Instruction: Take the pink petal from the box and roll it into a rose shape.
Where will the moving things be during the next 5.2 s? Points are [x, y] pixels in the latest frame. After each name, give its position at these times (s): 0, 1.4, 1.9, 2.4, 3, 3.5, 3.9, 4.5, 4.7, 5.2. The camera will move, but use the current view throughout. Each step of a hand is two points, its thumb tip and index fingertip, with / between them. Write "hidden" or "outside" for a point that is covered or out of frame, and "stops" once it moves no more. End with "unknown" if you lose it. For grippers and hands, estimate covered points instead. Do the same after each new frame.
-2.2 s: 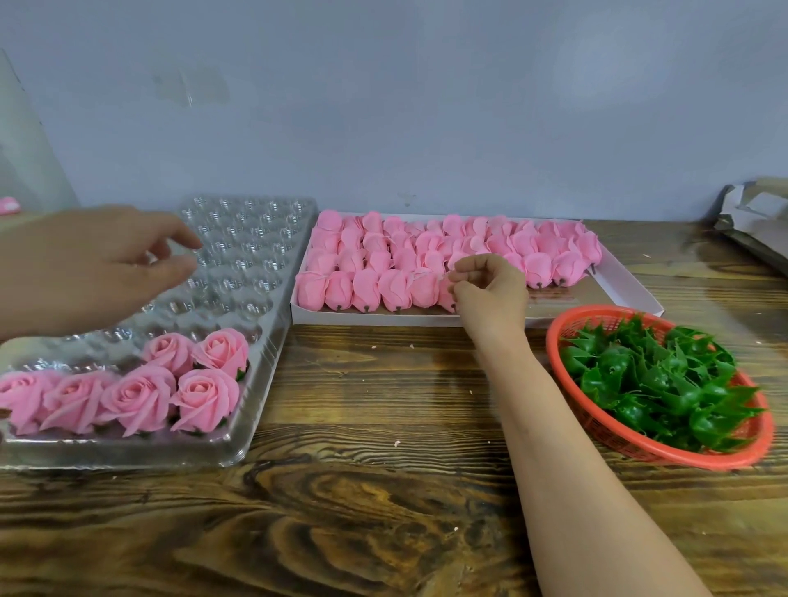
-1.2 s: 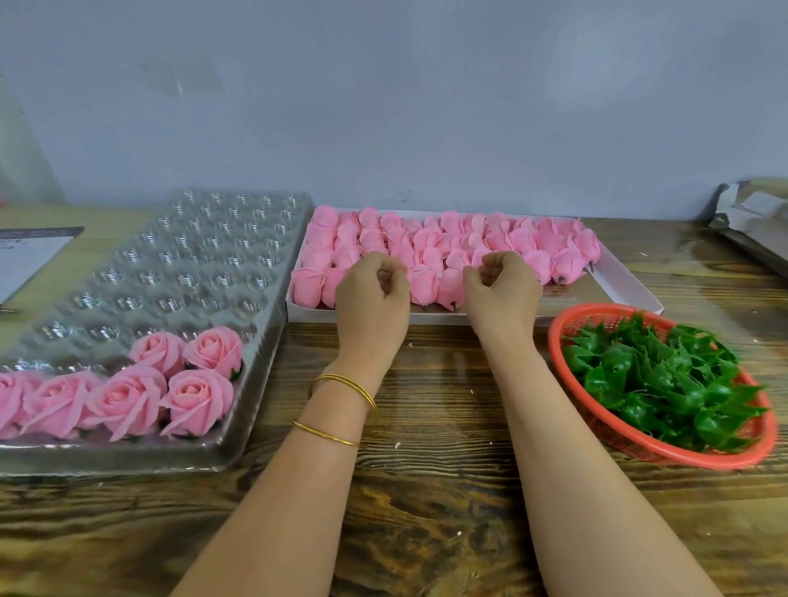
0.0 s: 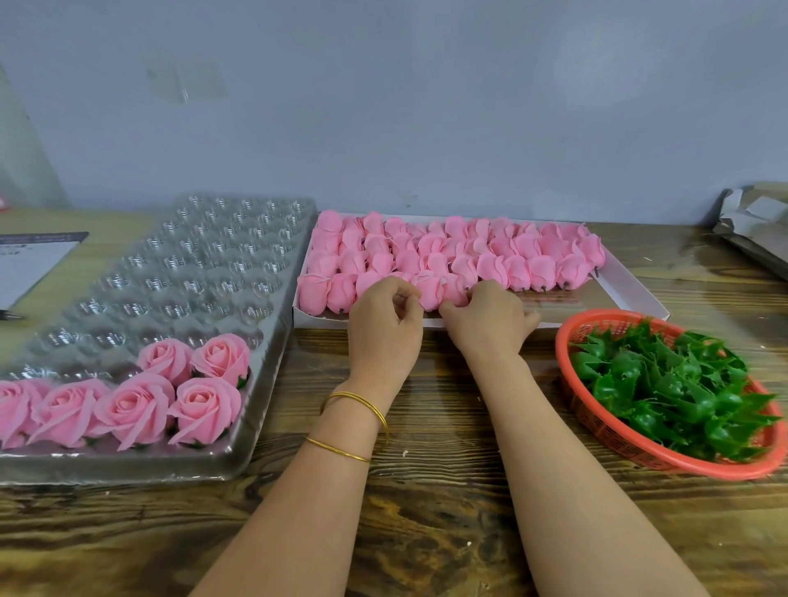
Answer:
pink rose bud: hidden [470, 255] [449, 245] [407, 269] [392, 272] [393, 283] [392, 284] [404, 295] [402, 297] [392, 288]
left hand: [409, 298]/[418, 298] [418, 279]/[410, 272] [432, 290]/[444, 281] [395, 256]/[421, 252] [431, 283]/[421, 264] [440, 289]/[426, 271] [433, 281]/[429, 286] [444, 298]/[443, 278] [436, 290]/[445, 278] [431, 278]/[424, 295]
right hand: [454, 299]/[466, 309] [463, 265]/[466, 278] [445, 258]/[460, 282] [407, 283]/[412, 274] [397, 299]/[396, 283] [399, 321]/[406, 282] [422, 290]/[419, 265] [402, 282]/[407, 270] [402, 284]/[405, 281] [432, 306]/[406, 284]

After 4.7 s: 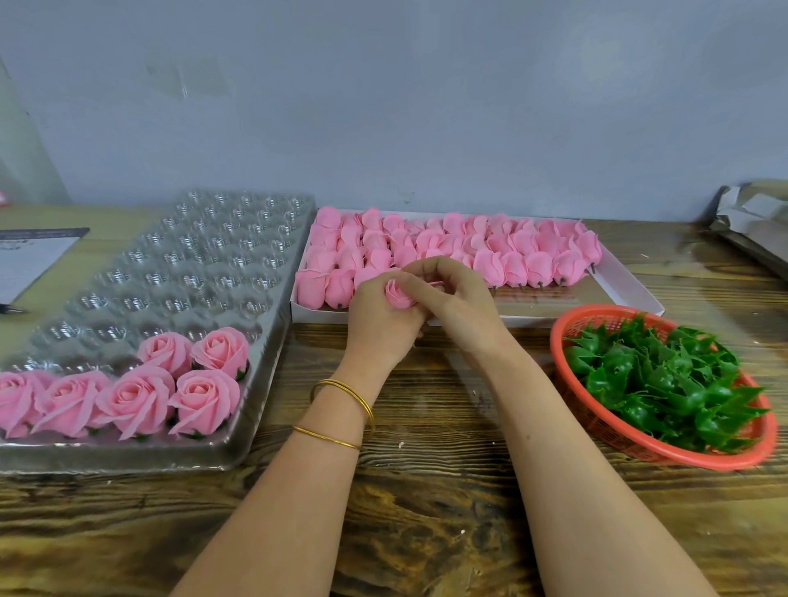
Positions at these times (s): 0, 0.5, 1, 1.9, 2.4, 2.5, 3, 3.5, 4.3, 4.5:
pink rose bud: [399, 292] [389, 283] [391, 277] [380, 273] stops
left hand: [433, 285]/[442, 273] [428, 273]/[420, 289] [433, 262]/[438, 270] [415, 259]/[426, 270] [422, 263]/[424, 273] [420, 265]/[422, 277] [420, 257]/[432, 272] [418, 264]/[423, 277] stops
right hand: [399, 279]/[402, 276] [429, 301]/[403, 279] [387, 322]/[396, 274] [383, 325]/[388, 272] [390, 315]/[391, 265] [389, 314]/[390, 265] [385, 317]/[392, 263] [392, 313]/[389, 266] stops

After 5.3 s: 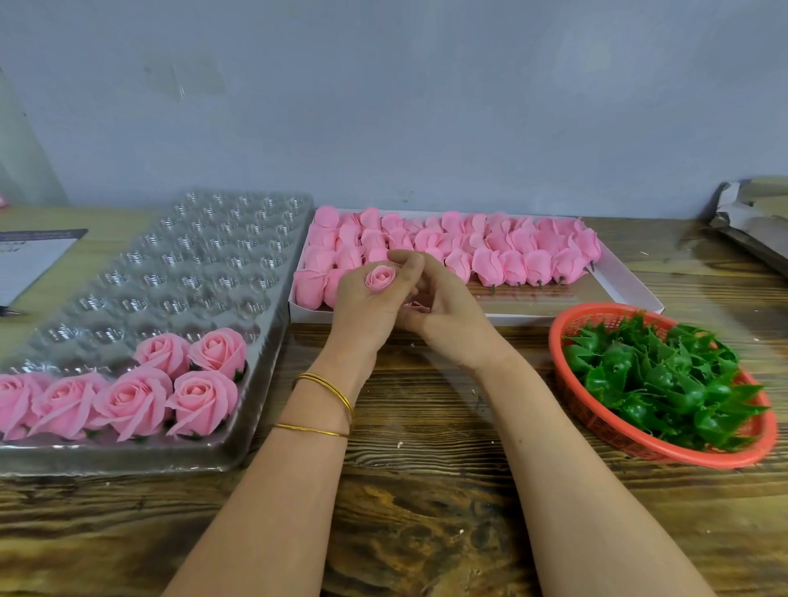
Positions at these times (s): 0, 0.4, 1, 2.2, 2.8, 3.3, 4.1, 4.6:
pink rose bud: [380, 277] [380, 277] [380, 278] [382, 279] [390, 291] [391, 288] [368, 274] [366, 274]
left hand: [416, 261]/[416, 284] [409, 241]/[423, 282] [415, 263]/[416, 285] [410, 256]/[416, 278] [428, 268]/[431, 292] [426, 265]/[431, 291] [396, 241]/[403, 280] [406, 248]/[402, 282]
right hand: [389, 314]/[388, 262] [383, 320]/[386, 270] [391, 315]/[388, 265] [405, 269]/[404, 251] [390, 280]/[395, 256] [389, 282]/[391, 263] [377, 320]/[388, 287] [378, 309]/[368, 288]

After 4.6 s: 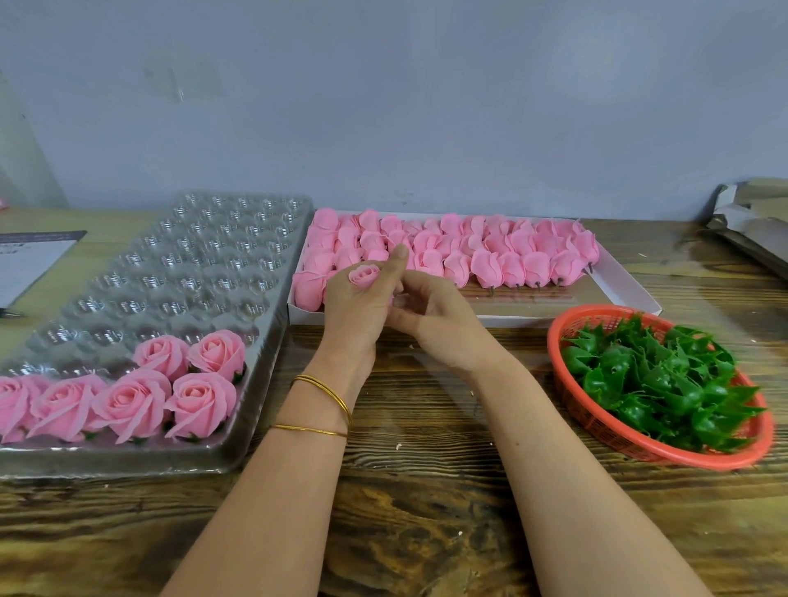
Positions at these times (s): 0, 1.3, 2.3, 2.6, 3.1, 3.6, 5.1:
pink rose bud: [364, 276] [371, 274] [384, 292] [372, 280] stops
left hand: [405, 250]/[401, 284] [407, 250]/[415, 269] [417, 265]/[430, 277] [399, 251]/[402, 288] [412, 251]/[426, 265] [412, 256]/[422, 282] [412, 255]/[422, 277]
right hand: [377, 310]/[367, 290] [395, 302]/[382, 283] [385, 278]/[388, 280] [402, 289]/[391, 281] [378, 315]/[387, 276] [385, 318]/[380, 275] [376, 314]/[386, 274]

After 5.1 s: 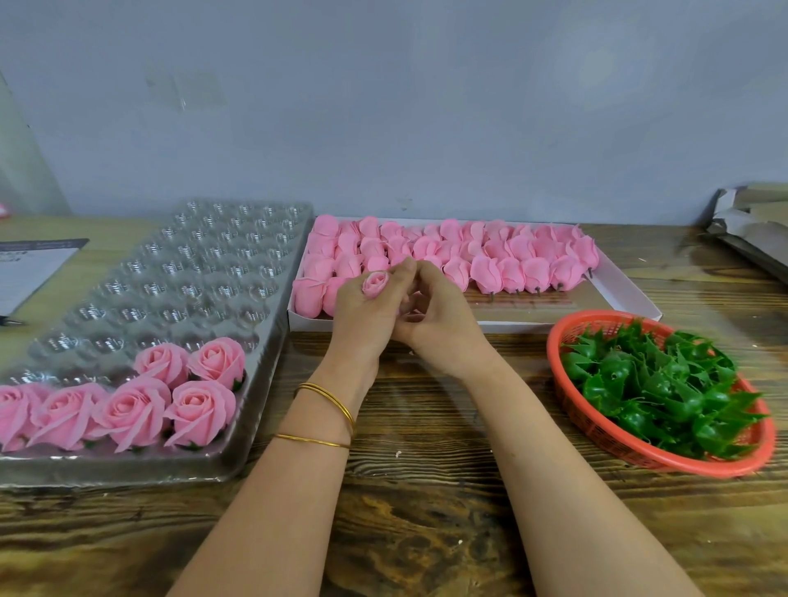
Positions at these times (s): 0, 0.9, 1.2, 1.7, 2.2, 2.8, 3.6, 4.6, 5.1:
pink rose bud: [374, 284] [373, 283] [375, 284] [372, 283] [387, 295] [388, 297] [378, 289] [373, 287] [375, 282]
left hand: [411, 261]/[421, 284] [408, 252]/[424, 275] [411, 267]/[414, 279] [402, 260]/[403, 276] [422, 278]/[432, 298] [423, 279]/[424, 307] [401, 272]/[410, 297] [416, 261]/[414, 298] [405, 250]/[413, 289]
right hand: [375, 321]/[385, 281] [376, 323]/[382, 284] [386, 318]/[381, 270] [403, 286]/[400, 258] [390, 279]/[397, 258] [385, 294]/[389, 264] [403, 278]/[397, 273] [384, 321]/[373, 295] [383, 319]/[383, 293]

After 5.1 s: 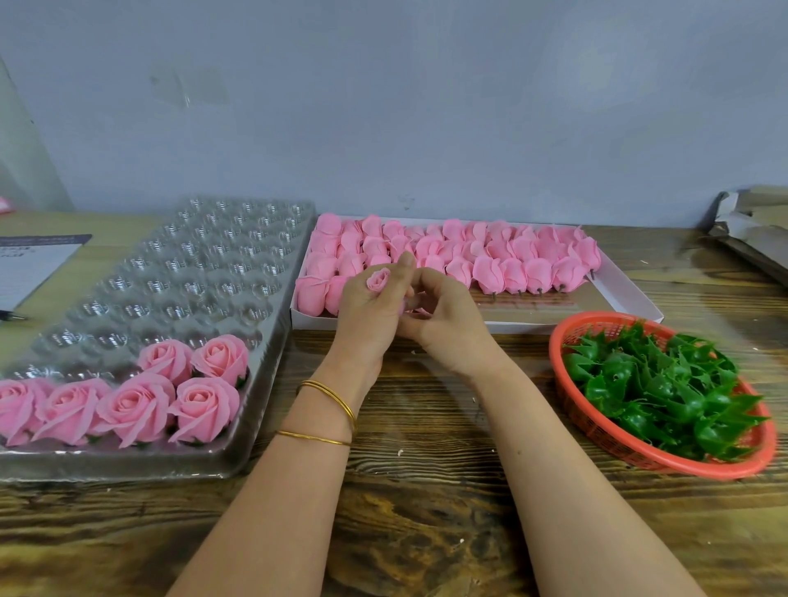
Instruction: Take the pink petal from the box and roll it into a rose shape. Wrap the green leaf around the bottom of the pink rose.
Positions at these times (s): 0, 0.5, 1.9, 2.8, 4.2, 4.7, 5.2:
pink rose bud: [378, 281] [375, 283] [381, 280] [395, 294] [377, 282] stops
left hand: [409, 250]/[416, 289] [409, 252]/[414, 297] [419, 249]/[432, 270] [430, 272]/[442, 273] [404, 252]/[425, 273] [421, 257]/[429, 280] [408, 255]/[420, 290]
right hand: [386, 318]/[387, 292] [387, 318]/[379, 301] [387, 316]/[386, 284] [395, 275]/[396, 276] [384, 327]/[397, 280] [391, 321]/[377, 291] [421, 297]/[420, 281]

